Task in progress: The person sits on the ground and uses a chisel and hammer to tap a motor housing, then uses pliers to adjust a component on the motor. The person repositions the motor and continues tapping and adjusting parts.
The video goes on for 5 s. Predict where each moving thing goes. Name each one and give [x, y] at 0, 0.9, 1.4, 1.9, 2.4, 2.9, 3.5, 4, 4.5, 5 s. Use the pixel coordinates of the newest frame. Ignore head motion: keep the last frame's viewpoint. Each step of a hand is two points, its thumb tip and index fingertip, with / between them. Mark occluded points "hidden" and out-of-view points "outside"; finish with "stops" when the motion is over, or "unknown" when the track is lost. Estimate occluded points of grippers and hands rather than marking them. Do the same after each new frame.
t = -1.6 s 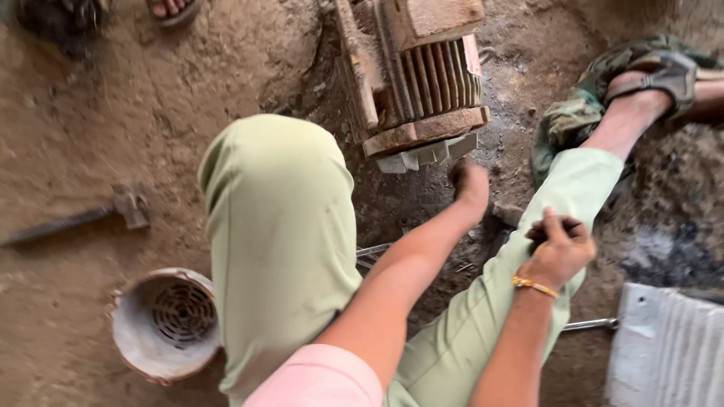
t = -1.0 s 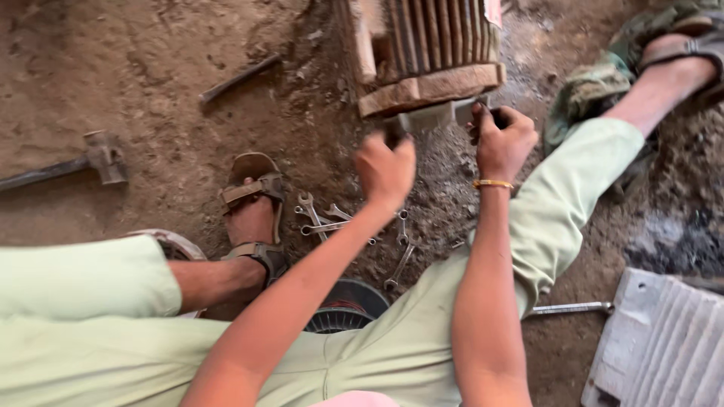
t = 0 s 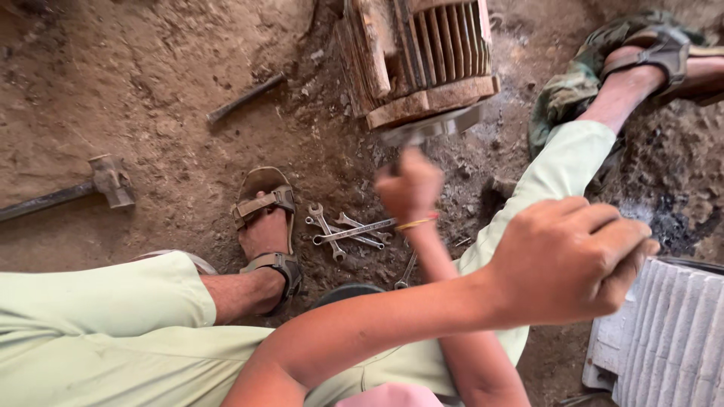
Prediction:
grey motor cooling fan: [436, 125] [435, 109] [439, 107] [429, 118] [426, 119] [429, 121] [429, 123] [436, 106] [429, 107] [437, 114]
right hand: [393, 162]/[402, 153] [459, 92]/[463, 93] [439, 98]/[447, 94] [450, 121]/[461, 117] [412, 133]/[431, 124] [416, 140]/[420, 140] [327, 180]/[345, 163] [449, 108]/[462, 102] [420, 121]/[450, 98] [421, 131]/[426, 134]

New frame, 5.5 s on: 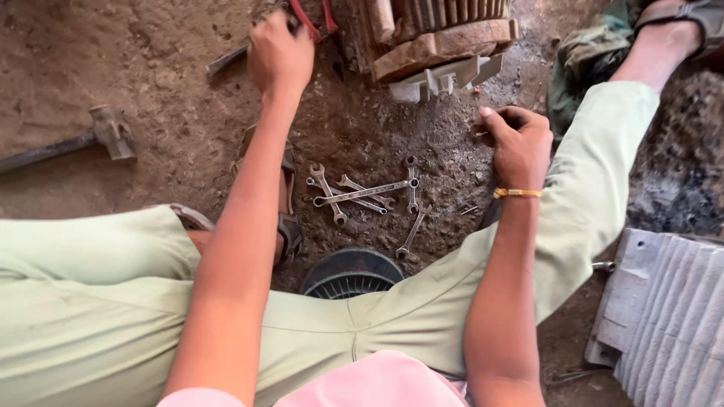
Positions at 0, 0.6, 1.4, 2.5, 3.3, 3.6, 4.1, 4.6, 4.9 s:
red-handled pliers: [313, 23] [306, 42] [287, 12] [447, 131] [446, 159] [447, 156] [451, 153] [451, 145] [450, 145]
grey motor cooling fan: [447, 79] [433, 89] [447, 83] [453, 79] stops
left hand: [313, 21]/[305, 21] [325, 20]/[300, 25] [316, 20]/[295, 27] [428, 140]/[440, 114] [447, 172]/[438, 176] [449, 164]/[439, 177] [458, 161]/[448, 171] [451, 154]/[442, 166] [451, 155]/[444, 167]
right hand: [486, 110]/[481, 119] [454, 104]/[475, 74] [495, 78]/[497, 81] [450, 95]/[457, 95] [455, 196]/[448, 179] [461, 189]/[449, 168] [466, 183]/[453, 160] [466, 172]/[455, 159] [462, 172]/[453, 156]

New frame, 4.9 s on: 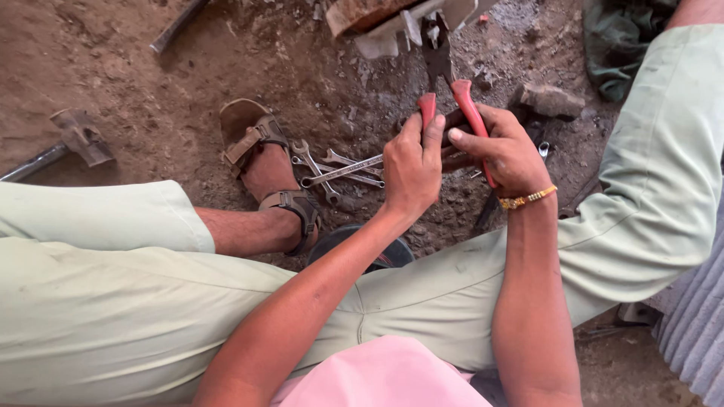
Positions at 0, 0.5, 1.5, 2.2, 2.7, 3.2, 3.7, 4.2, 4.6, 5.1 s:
red-handled pliers: [445, 96] [448, 91] [446, 102] [460, 110] [453, 119] [462, 112] [456, 112] [456, 98] [461, 100] [456, 106]
left hand: [439, 116]/[434, 129] [441, 112]/[437, 127] [442, 111]/[432, 123] [495, 107]/[490, 111] [478, 124]/[475, 128] [494, 116]/[492, 117] [468, 115]/[484, 124] [456, 92]/[484, 110] [458, 94]/[487, 104] [455, 97]/[480, 111]
right hand: [454, 136]/[444, 114] [463, 125]/[448, 113] [468, 130]/[431, 110] [473, 152]/[448, 129] [462, 174]/[444, 145] [473, 165]/[452, 132] [464, 156]/[449, 121] [464, 135]/[441, 112] [478, 136]/[453, 116] [464, 140]/[446, 122]

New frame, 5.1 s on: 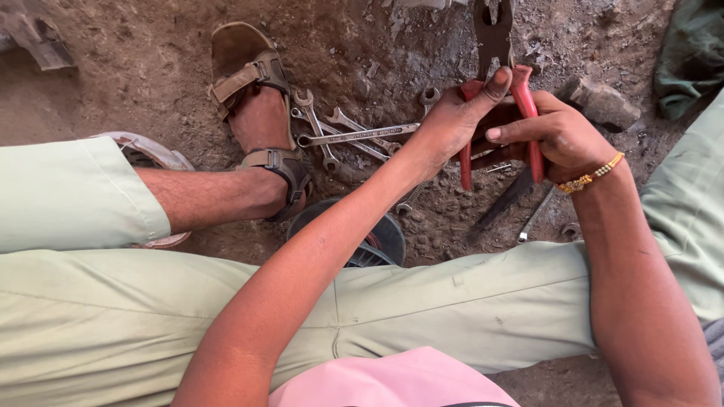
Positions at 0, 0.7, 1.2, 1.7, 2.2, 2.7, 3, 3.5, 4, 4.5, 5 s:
red-handled pliers: [497, 86] [496, 82] [497, 82] [499, 82] [527, 72] [524, 76] [530, 70] [533, 83] [530, 93] [548, 79] [527, 97]
left hand: [501, 76]/[520, 97] [497, 71]/[524, 85] [495, 69]/[528, 80] [498, 70]/[527, 85] [524, 65]/[558, 64] [547, 61]/[561, 81] [566, 62]/[570, 76] [557, 44]/[546, 70] [556, 55]/[545, 82] [575, 47]/[574, 69] [554, 61]/[541, 89]
right hand: [496, 129]/[478, 102] [500, 121]/[480, 103] [503, 127]/[478, 105] [503, 123]/[484, 103] [535, 104]/[517, 93] [512, 127]/[555, 103] [534, 151]/[589, 92] [541, 143]/[585, 112] [524, 147]/[573, 119] [545, 137]/[596, 103] [524, 157]/[577, 123]

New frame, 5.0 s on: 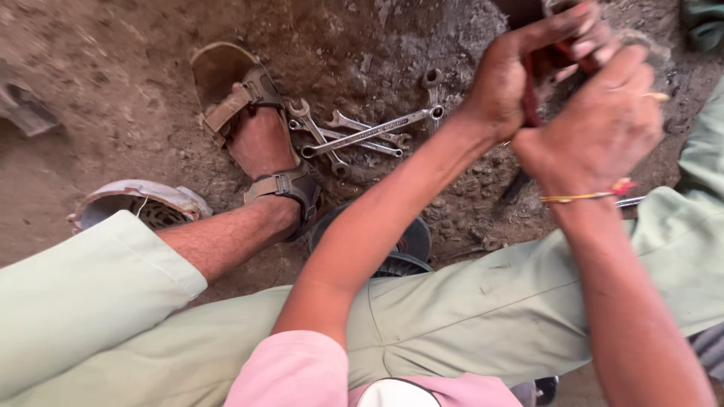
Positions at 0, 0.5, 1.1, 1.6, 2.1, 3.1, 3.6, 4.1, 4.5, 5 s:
red-handled pliers: [547, 54] [518, 30] [522, 29] [520, 24] [507, 36] [517, 17] [531, 22] [559, 27] [563, 26] [560, 15]
left hand: [577, 9]/[564, 43] outside/[566, 9] [547, 12]/[571, 15] [544, 25]/[572, 9] [533, 0]/[562, 4] outside outside outside outside outside
right hand: [549, 118]/[608, 72] [522, 109]/[582, 65] [525, 112]/[580, 83] [516, 113]/[581, 76] [494, 123]/[564, 89] [474, 119]/[580, 64] [509, 126]/[603, 77] [532, 133]/[627, 61] [549, 129]/[627, 50] [559, 124]/[617, 59]

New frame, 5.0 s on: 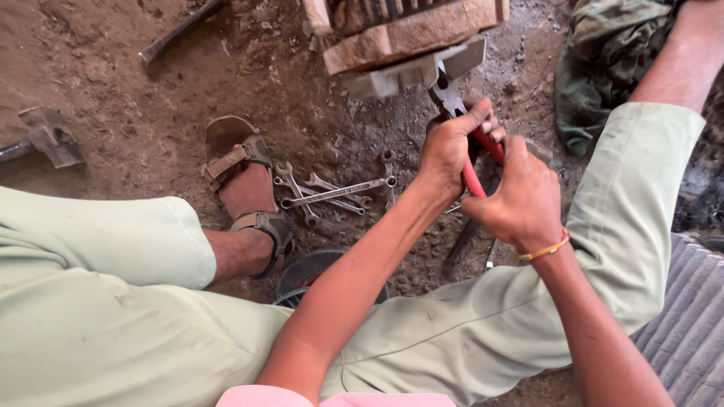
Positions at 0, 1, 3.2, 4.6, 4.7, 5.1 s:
red-handled pliers: [465, 127] [472, 109] [423, 168] [420, 156] [424, 151] [427, 149]
grey motor cooling fan: [421, 71] [421, 71] hidden [387, 96] [385, 95] [371, 98]
right hand: [469, 197]/[503, 157] [484, 144]/[497, 144] [417, 215]/[409, 166] [421, 199]/[407, 153] [427, 193]/[411, 150] [437, 180]/[417, 146]

